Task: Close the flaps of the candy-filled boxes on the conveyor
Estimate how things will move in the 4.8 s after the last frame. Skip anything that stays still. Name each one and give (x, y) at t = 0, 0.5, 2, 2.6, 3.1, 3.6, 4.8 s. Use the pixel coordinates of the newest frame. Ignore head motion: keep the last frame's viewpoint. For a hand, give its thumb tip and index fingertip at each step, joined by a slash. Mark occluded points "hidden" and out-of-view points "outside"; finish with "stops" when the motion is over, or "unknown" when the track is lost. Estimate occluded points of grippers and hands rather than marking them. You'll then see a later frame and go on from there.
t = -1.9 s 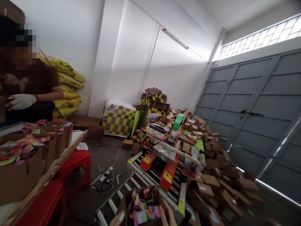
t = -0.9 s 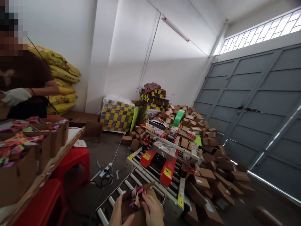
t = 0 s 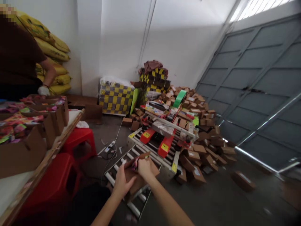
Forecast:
cardboard box of candy: (139, 173) (141, 166) (149, 142) (143, 140) hidden hidden hidden
cardboard box of candy: (21, 149) (21, 149) (21, 149) outside (10, 183) (148, 177) (148, 176)
left hand: (133, 176)/(126, 162) (140, 180)/(135, 171) (98, 189)/(99, 187) outside outside (131, 181)/(132, 172) (141, 178)/(136, 165)
right hand: (136, 162)/(137, 163) (145, 170)/(148, 162) (149, 149)/(152, 141) (48, 185)/(56, 166) unknown

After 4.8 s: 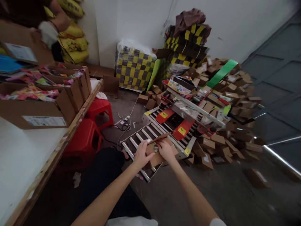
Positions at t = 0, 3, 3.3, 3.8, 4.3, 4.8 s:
cardboard box of candy: (38, 108) (159, 145) (158, 146) (158, 152) (162, 145) (165, 124)
right hand: (158, 143)/(157, 143) (163, 144)/(164, 146) (158, 146)/(156, 139) (155, 143)/(157, 139) (146, 156)/(153, 141) (159, 123)/(163, 117)

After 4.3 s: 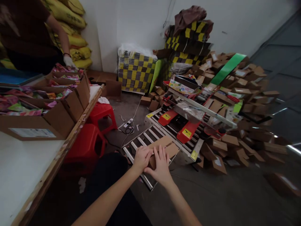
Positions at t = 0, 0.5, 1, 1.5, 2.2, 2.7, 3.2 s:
cardboard box of candy: (161, 153) (165, 128) (161, 119) hidden hidden hidden hidden
cardboard box of candy: (35, 121) (35, 121) outside (116, 145) (167, 159) (160, 152) (161, 149)
left hand: (151, 152)/(153, 154) (9, 167)/(5, 166) outside unknown
right hand: (147, 163)/(154, 147) (160, 126)/(165, 119) (20, 143)/(52, 124) (141, 144)/(140, 135) (180, 160)/(180, 153) (175, 156)/(174, 152) (164, 146)/(170, 148)

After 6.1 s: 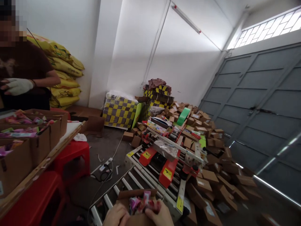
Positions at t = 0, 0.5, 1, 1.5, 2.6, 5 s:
cardboard box of candy: (139, 207) (138, 204) (138, 216) (140, 215) (144, 210) hidden

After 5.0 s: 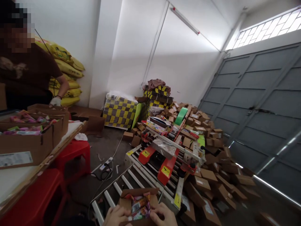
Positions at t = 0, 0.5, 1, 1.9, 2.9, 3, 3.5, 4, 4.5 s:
cardboard box of candy: (140, 206) (138, 211) (140, 208) (144, 162) hidden hidden hidden hidden hidden
cardboard box of candy: (26, 144) (26, 144) (26, 144) (26, 144) (130, 209) (140, 216) (145, 207) (142, 201) (141, 199)
right hand: (151, 212)/(150, 214) (145, 207)/(140, 207) (148, 197)/(151, 193) (92, 180)/(97, 169) (158, 210)/(156, 204) (167, 222)/(165, 215) (153, 218)/(151, 213) (148, 220)/(144, 202) outside/(142, 208)

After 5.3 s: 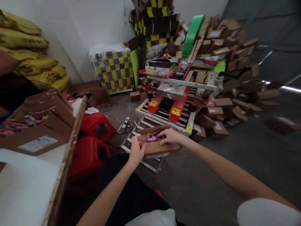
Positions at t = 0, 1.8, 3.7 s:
cardboard box of candy: (35, 133) (35, 133) (66, 177)
left hand: (144, 142)/(140, 135) (44, 164)/(41, 159) unknown

